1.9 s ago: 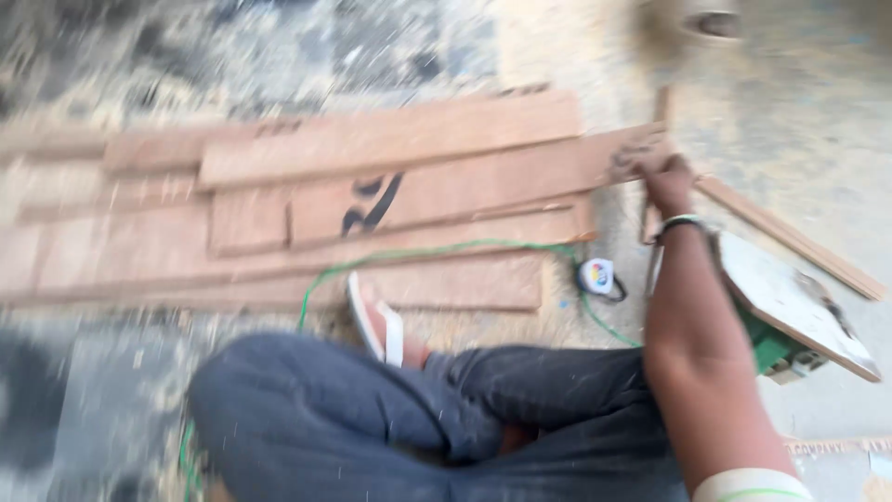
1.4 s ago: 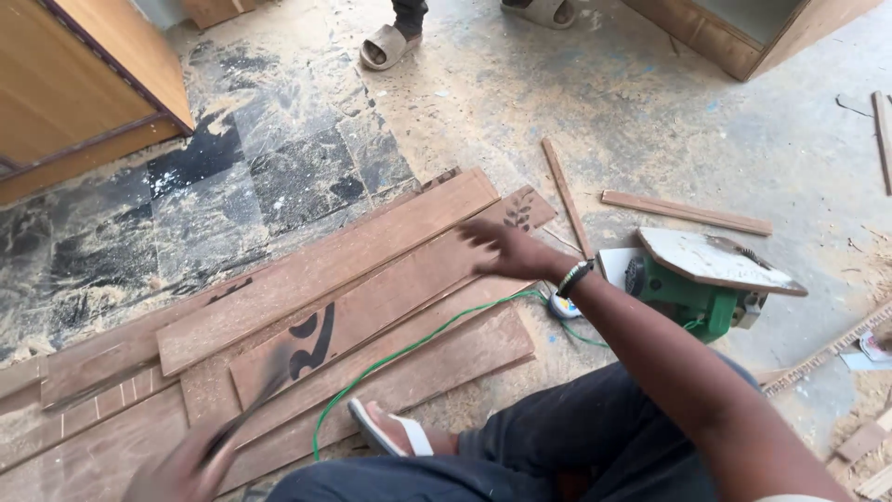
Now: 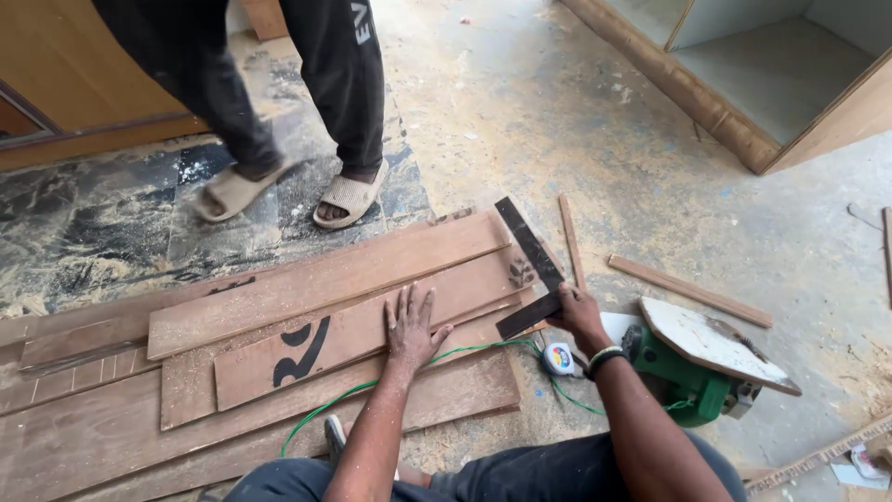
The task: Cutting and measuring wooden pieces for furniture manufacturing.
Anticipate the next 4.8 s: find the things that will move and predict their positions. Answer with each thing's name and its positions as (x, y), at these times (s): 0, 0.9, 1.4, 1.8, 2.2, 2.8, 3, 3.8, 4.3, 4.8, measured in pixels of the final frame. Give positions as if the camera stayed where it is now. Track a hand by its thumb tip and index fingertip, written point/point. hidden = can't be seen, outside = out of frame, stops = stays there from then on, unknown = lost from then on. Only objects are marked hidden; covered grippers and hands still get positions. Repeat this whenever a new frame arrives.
black metal try square: (538, 265) (522, 264) (527, 265) (527, 265) (524, 265) (521, 264) (519, 262) (527, 272) stops
green circular saw: (704, 363) (704, 363) (704, 363) (704, 363) (706, 364) (663, 268) (625, 279) (613, 287) (607, 278) (604, 274)
left hand: (452, 325)/(430, 287) (526, 330)/(505, 267) (513, 334)/(513, 273) stops
right hand: (561, 282)/(550, 293) (543, 288)/(532, 299) (553, 294)/(561, 307) (703, 406)/(682, 417) (708, 403)/(684, 400) (675, 269)/(668, 250) (639, 288)/(631, 269) (662, 271)/(633, 300) (653, 260)/(626, 289) (648, 253)/(621, 282)

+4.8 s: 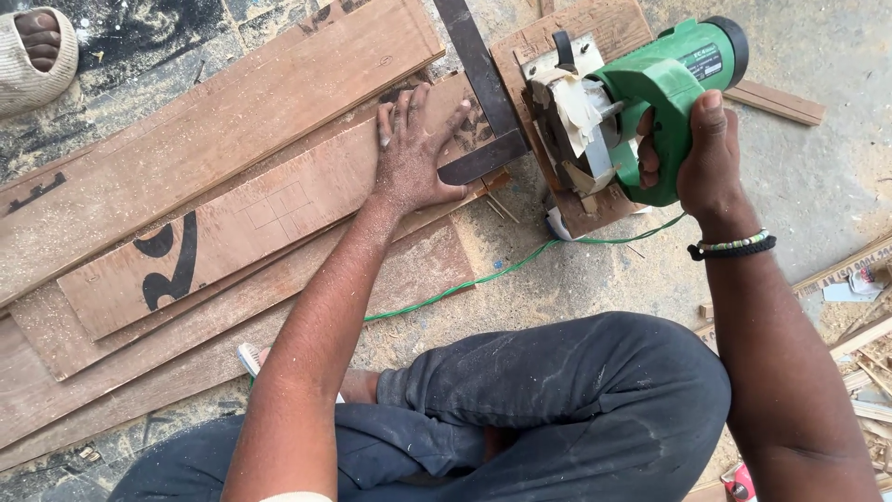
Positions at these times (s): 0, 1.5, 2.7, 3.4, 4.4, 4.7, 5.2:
black metal try square: (488, 86) (486, 93) (480, 108) (475, 107) (467, 84) (466, 92) (467, 99)
green circular saw: (616, 119) (622, 125) (591, 114) (567, 106) (586, 73) (591, 131) (586, 113)
right hand: (720, 96)/(645, 130) (725, 111)/(650, 146) (684, 112)/(629, 144) (659, 76)/(610, 103) (674, 31)/(612, 68) (694, 127)/(628, 155) (669, 105)/(619, 143)

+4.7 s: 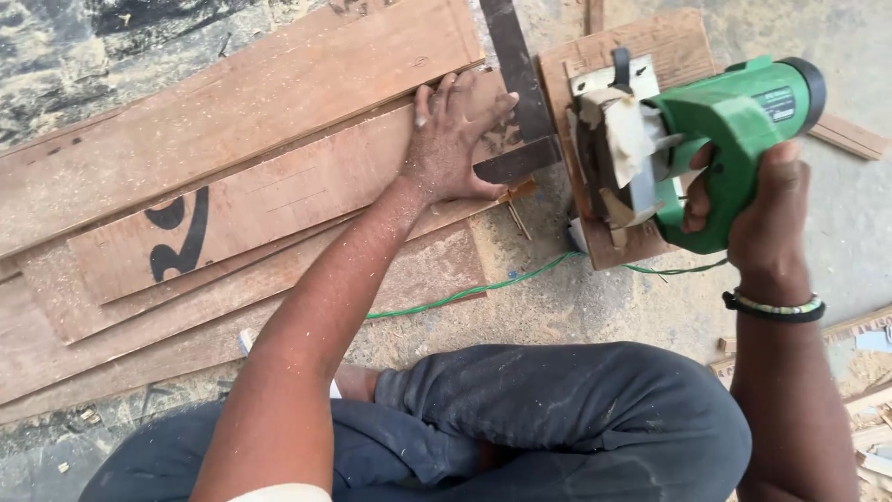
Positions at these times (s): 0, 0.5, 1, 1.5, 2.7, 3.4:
black metal try square: (523, 84) (523, 94) (523, 90) (494, 87) (514, 70) (516, 238)
green circular saw: (672, 139) (667, 118) (620, 66) (713, 187) (860, 404) (860, 404)
blue and white tape measure: (577, 236) (577, 236) (577, 236) (577, 236) (577, 236) (597, 210)
left hand: (504, 199)/(515, 95) (502, 202)/(517, 98) (508, 201)/(516, 91) (487, 211)/(498, 105) (492, 183)/(488, 158) (470, 337)/(468, 296)
right hand: (802, 146)/(704, 169) (778, 119)/(696, 155) outside/(670, 36) (820, 132)/(795, 130) (657, 288)/(663, 269) (587, 223)/(599, 196)

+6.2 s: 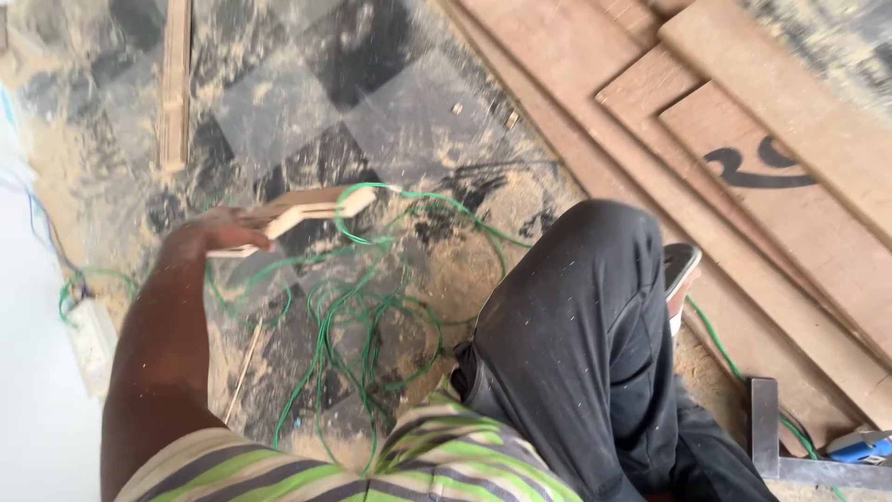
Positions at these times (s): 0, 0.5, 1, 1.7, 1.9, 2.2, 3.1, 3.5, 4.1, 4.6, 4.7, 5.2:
blue and white tape measure: hidden (865, 467) outside outside outside outside outside outside outside outside outside outside
notched plywood pieces: (300, 212) outside outside outside outside outside outside outside outside outside outside outside
left hand: (267, 251)/(251, 217) (436, 56)/(418, 34) outside outside/(876, 128) outside/(877, 183) outside/(866, 209) outside/(844, 257) outside/(844, 263) outside/(843, 260) outside/(857, 262) outside/(853, 266) outside/(848, 255)

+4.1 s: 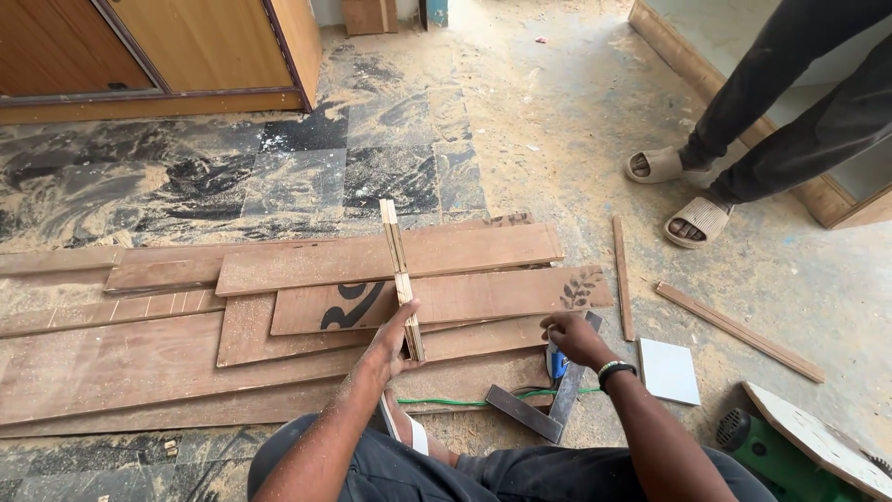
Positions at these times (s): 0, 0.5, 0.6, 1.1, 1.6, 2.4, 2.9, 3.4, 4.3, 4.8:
blue and white tape measure: (556, 363) (556, 366) (555, 365) (554, 359) (540, 345) (539, 342) (539, 342) (536, 340) (530, 343) (528, 343)
notched plywood pieces: (401, 279) (407, 274) (412, 280) (400, 275) (410, 280) (430, 289) (424, 287) (432, 287) stops
left hand: (416, 302)/(408, 315) (419, 310)/(407, 314) (421, 311)/(409, 317) (414, 306)/(403, 313) (421, 313)/(399, 317) (441, 324)/(404, 327) (434, 317)/(424, 323) (439, 321)/(406, 329) stops
right hand: (549, 330)/(544, 325) (553, 321)/(546, 317) (549, 321)/(543, 317) (549, 322)/(543, 318) (544, 326)/(539, 321) (540, 325)/(535, 319) (540, 327)/(533, 322) (538, 326)/(531, 321) (531, 329)/(529, 322) (529, 328)/(528, 321)

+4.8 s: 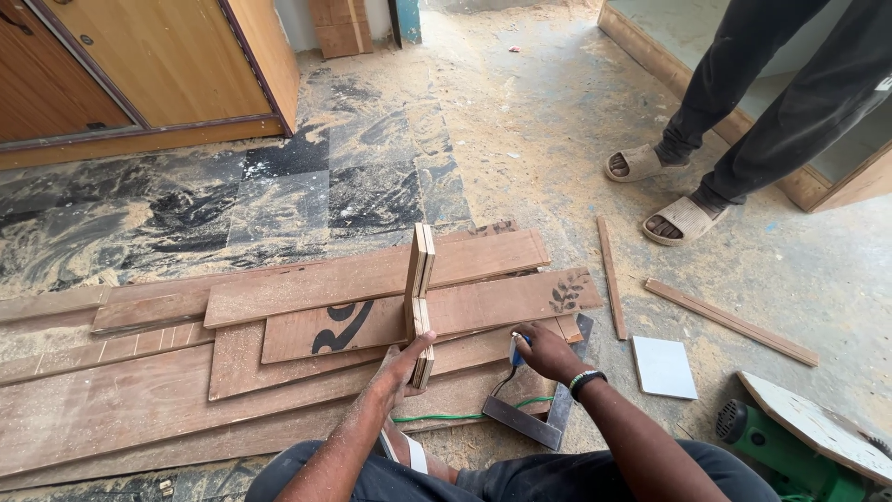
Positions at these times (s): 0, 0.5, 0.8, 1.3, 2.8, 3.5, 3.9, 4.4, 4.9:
notched plywood pieces: (420, 304) (419, 298) (417, 298) (353, 257) (417, 293) (427, 299) (418, 296) (421, 295) (426, 301)
left hand: (429, 339)/(390, 349) (428, 334)/(403, 339) (427, 327)/(406, 335) (377, 301)/(369, 298) (423, 328)/(399, 333) (431, 335)/(404, 337) (423, 329)/(395, 340) (425, 329)/(395, 338) (432, 339)/(402, 344)

